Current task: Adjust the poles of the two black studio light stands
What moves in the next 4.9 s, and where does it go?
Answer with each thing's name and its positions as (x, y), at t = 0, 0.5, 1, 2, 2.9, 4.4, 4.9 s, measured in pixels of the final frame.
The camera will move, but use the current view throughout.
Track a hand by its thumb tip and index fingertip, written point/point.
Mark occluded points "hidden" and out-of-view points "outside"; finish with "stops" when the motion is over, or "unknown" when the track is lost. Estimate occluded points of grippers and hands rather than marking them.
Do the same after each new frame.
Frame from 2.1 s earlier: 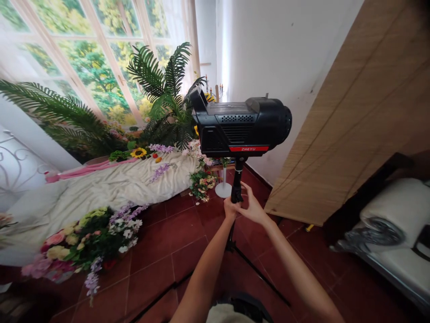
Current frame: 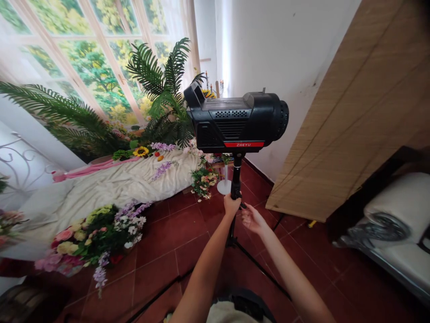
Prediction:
left hand: (240, 193)/(240, 198) (240, 193)/(240, 199) (240, 193)/(240, 198) (240, 194)/(240, 199) (242, 193)/(240, 197) outside outside
right hand: (245, 205)/(246, 210) (245, 209)/(247, 206) (246, 211)/(245, 206) (246, 205)/(243, 211) (245, 203)/(245, 210) outside outside

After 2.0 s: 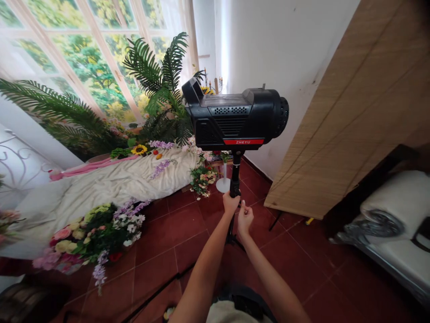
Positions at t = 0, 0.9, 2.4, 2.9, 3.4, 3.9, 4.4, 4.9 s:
left hand: (239, 191)/(239, 197) (241, 191)/(239, 195) outside outside outside outside outside outside
right hand: (245, 203)/(242, 209) (244, 201)/(243, 208) outside outside outside outside outside outside

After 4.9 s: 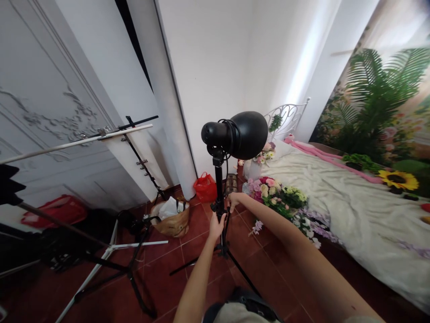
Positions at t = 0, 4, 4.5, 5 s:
black light stand with dome lamp: (219, 182) (221, 158) stops
left hand: (224, 214)/(220, 208) (226, 204)/(226, 208) stops
right hand: (232, 213)/(230, 208) (217, 200)/(222, 187) (231, 208)/(228, 206) (228, 203)/(229, 205)

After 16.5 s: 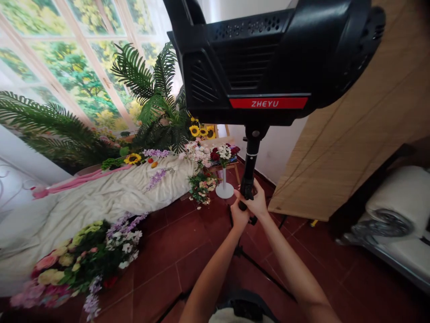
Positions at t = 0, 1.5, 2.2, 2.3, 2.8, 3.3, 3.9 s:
right hand: (235, 194)/(242, 186) (256, 224)/(256, 220) (259, 220)/(257, 223) (260, 223)/(260, 219) (258, 226)/(256, 218) (257, 225)/(256, 219) (257, 223)/(256, 225)

